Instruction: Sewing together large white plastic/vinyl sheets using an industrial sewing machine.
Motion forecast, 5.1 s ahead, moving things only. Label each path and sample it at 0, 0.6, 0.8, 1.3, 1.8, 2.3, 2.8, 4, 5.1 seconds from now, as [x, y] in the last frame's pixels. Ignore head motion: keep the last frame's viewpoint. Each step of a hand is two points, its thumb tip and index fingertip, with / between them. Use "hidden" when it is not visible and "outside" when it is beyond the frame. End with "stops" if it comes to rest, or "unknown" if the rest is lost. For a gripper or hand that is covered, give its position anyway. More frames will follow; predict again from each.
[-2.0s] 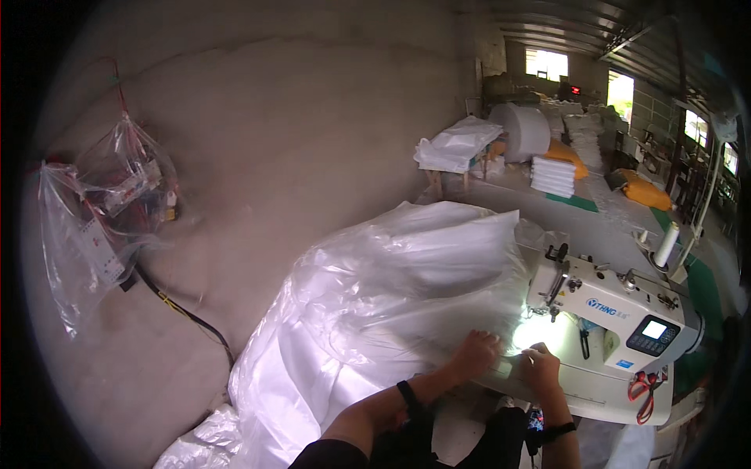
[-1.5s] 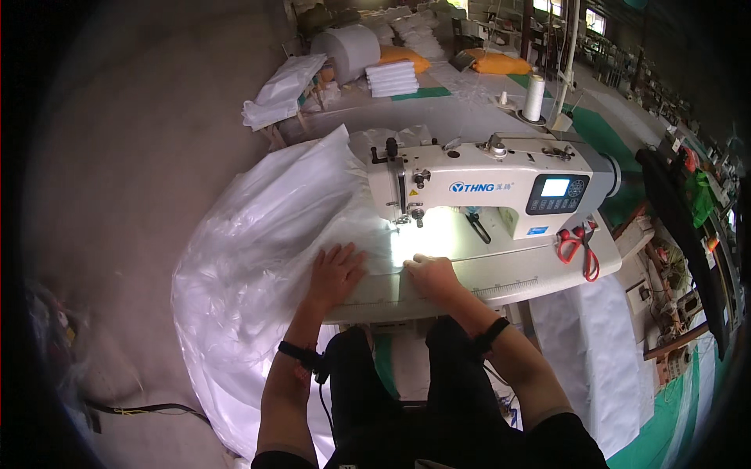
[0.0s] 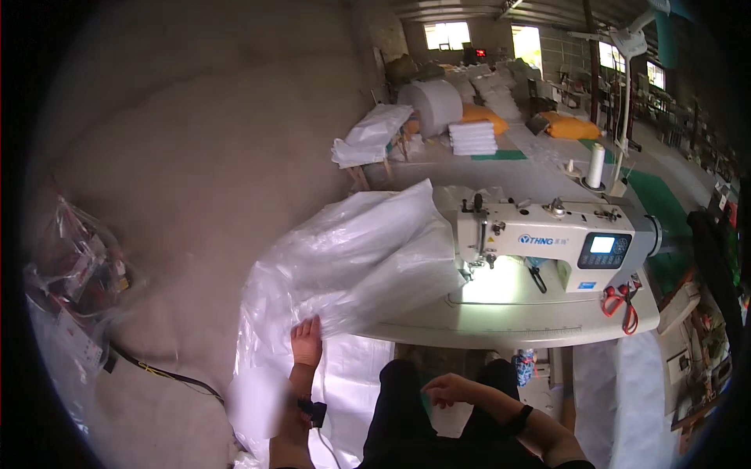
white sheet with clear plastic liner: [340, 276] [347, 317] [371, 318] [317, 334] [337, 332] [364, 334] [362, 327] hidden [398, 282]
white woven plastic sheet: [620, 399] [620, 399] [620, 399] [620, 399] [620, 399] [620, 399] [620, 399] [640, 418] [636, 415]
left hand: [330, 338]/[325, 316] [350, 316]/[328, 287] [305, 309]/[278, 306] [196, 334]/[184, 328] [345, 303]/[334, 285] [392, 287]/[397, 276] [434, 299]/[437, 286] [443, 289]/[448, 274] [442, 291]/[442, 278]
right hand: [431, 393]/[424, 393] [449, 421]/[437, 402] [527, 391]/[508, 390] [425, 386]/[418, 388] [399, 416]/[404, 412] [405, 366]/[405, 368] [399, 395]/[398, 395] unknown

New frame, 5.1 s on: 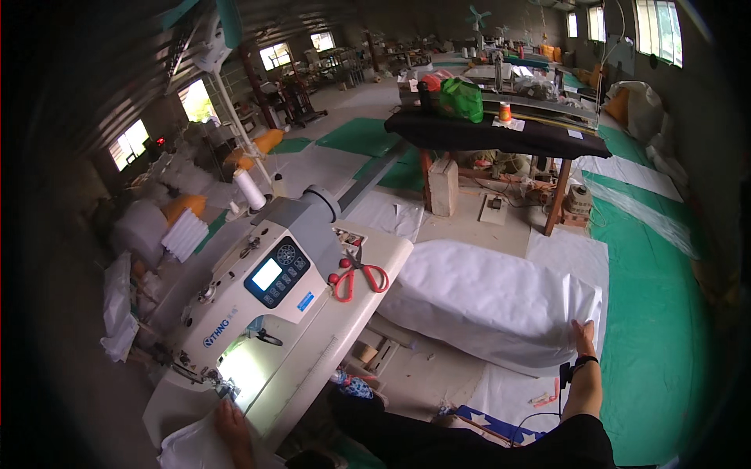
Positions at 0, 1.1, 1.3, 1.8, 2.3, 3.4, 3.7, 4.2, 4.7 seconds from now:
white sheet with clear plastic liner: [194, 451] [226, 458] stops
white woven plastic sheet: [493, 293] [516, 290] [477, 314] [432, 368] [196, 386] outside outside outside outside
white woven plastic sheet: hidden hidden hidden [517, 310] [479, 251] [402, 359] [437, 330] [493, 309] [468, 304]
left hand: [236, 411]/[227, 403] [301, 387]/[284, 365] [387, 375]/[376, 353] [357, 383]/[355, 372] unknown
right hand: [575, 320]/[583, 322] [475, 322]/[467, 311] [409, 390]/[388, 382] [482, 359]/[476, 338] [611, 233]/[609, 242] [424, 420]/[388, 404] [416, 396]/[380, 372] [494, 303]/[494, 300] [487, 340]/[474, 308]

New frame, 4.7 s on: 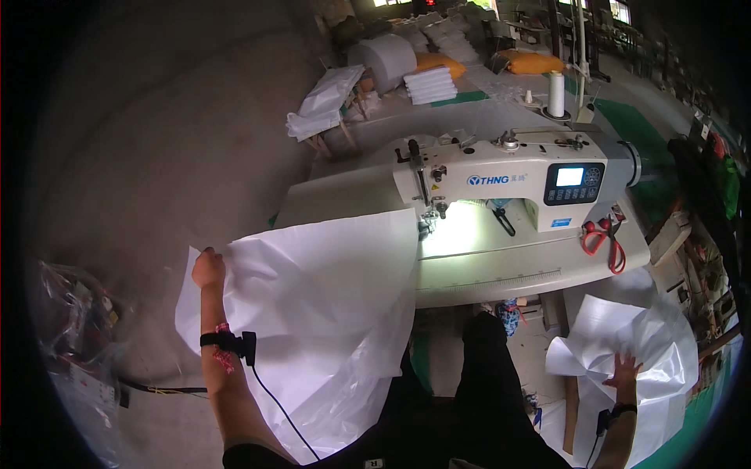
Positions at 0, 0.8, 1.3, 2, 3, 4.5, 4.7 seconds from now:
white woven plastic sheet: [311, 305] [329, 342] [338, 339] [337, 321] [342, 329] stops
left hand: [216, 255]/[212, 255] [349, 255]/[330, 241] [361, 263]/[355, 250] [386, 238]/[378, 230] [419, 243]/[415, 242] [424, 236]/[421, 241] [422, 234]/[422, 242]
right hand: [601, 385]/[620, 352] [394, 360]/[386, 334] [404, 363]/[413, 367] [384, 371]/[387, 378] [413, 352]/[414, 362] [425, 247]/[426, 243] [424, 252]/[426, 243]

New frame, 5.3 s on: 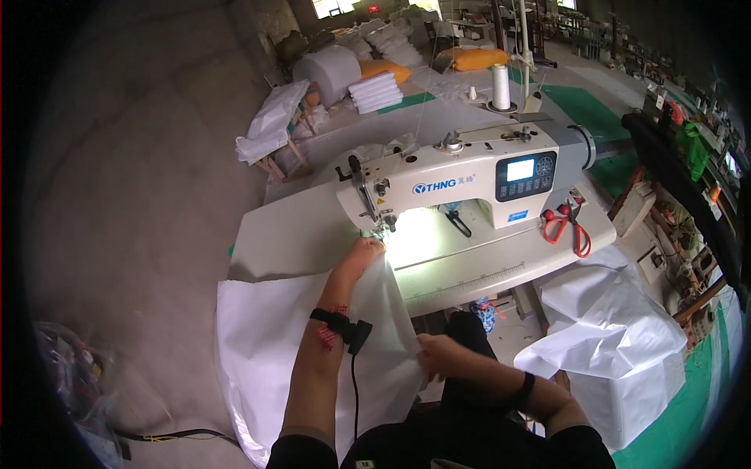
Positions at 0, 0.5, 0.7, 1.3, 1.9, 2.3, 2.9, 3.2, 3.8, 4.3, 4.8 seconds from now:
white woven plastic sheet: [311, 363] [313, 358] [309, 354] [306, 349] [302, 345] [302, 342] [302, 351] [304, 359] [304, 350] [304, 353] [306, 347]
left hand: [383, 248]/[381, 255] [381, 243]/[384, 248] [386, 247]/[384, 252] [387, 247]/[377, 249] [390, 262]/[384, 254] [384, 262]/[383, 256] [387, 299]/[386, 303] [391, 319]/[393, 325] [394, 341]/[393, 344] [389, 328]/[389, 335] [399, 272]/[390, 257]
right hand: [417, 354]/[415, 354] [385, 259]/[386, 265] [392, 268]/[393, 269] [394, 288]/[395, 270] [391, 284]/[392, 281] [390, 277]/[391, 277] [383, 359]/[382, 357] [402, 358]/[398, 364] [391, 377]/[382, 368] [397, 293]/[401, 282] [402, 314]/[404, 300]

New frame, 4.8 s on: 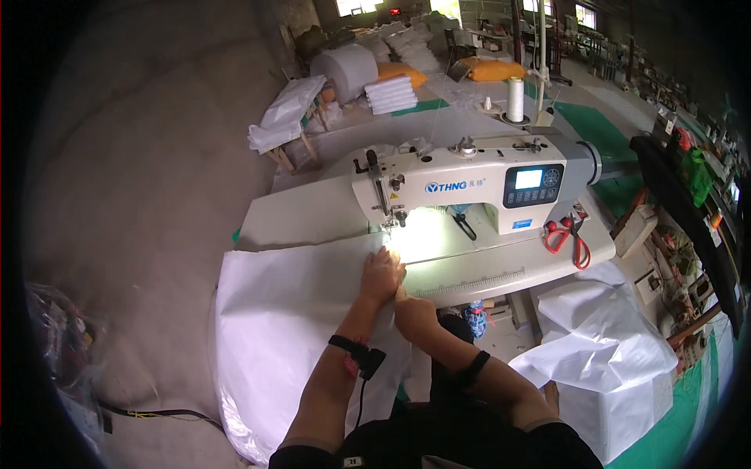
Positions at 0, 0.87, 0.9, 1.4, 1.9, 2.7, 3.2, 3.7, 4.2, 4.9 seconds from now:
white sheet with clear plastic liner: hidden hidden hidden hidden hidden hidden [221, 397] [212, 381] [208, 377] [209, 364]
white woven plastic sheet: [305, 334] [305, 333] [305, 334] [303, 337] [302, 329] [297, 325] stops
black thread snips: [465, 227] [465, 227] [465, 227] [465, 227] [465, 227] [460, 219] [412, 248] [391, 240] [393, 239] [449, 234]
left hand: [403, 268]/[395, 253] [401, 268]/[395, 254] [401, 268]/[395, 254] [400, 269]/[395, 256] [398, 258]/[392, 254] [380, 234]/[380, 230] [383, 241]/[379, 240] [383, 241]/[381, 241] [379, 237]/[377, 239] [372, 250]/[373, 238]
right hand: [403, 309]/[406, 295] [408, 215]/[407, 223] [408, 215]/[407, 222] [410, 230]/[409, 235] [402, 333]/[401, 330] [460, 235]/[465, 228] [417, 257]/[426, 254] [403, 254]/[404, 249] [405, 253]/[410, 251] [454, 250]/[464, 248]

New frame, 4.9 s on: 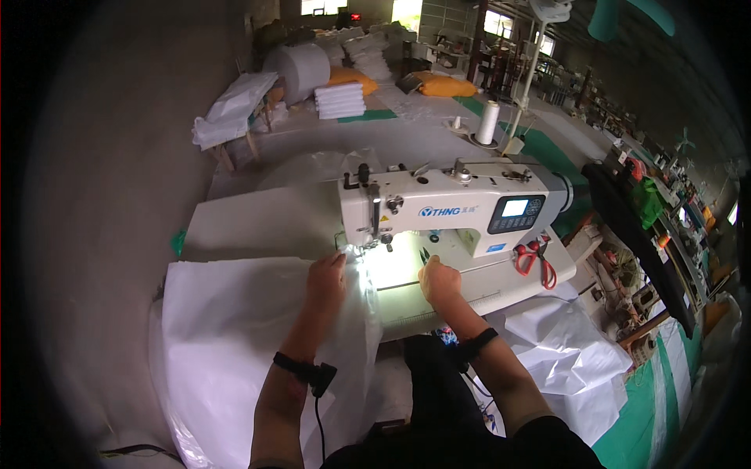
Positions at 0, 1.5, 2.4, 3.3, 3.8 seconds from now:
white sheet with clear plastic liner: [170, 410] hidden [194, 457] outside outside
white woven plastic sheet: [258, 352] [247, 282] [265, 346] [280, 360] [280, 375]
black thread snips: [425, 257] [442, 251] stops
left hand: [342, 271]/[342, 258] [225, 311]/[214, 295] [241, 334]/[227, 314] [290, 420]/[276, 410] [288, 431]/[287, 427]
right hand: [427, 272]/[436, 270] [251, 311]/[247, 296] [303, 429]/[298, 424] [360, 416]/[358, 414] [333, 467]/[325, 465]

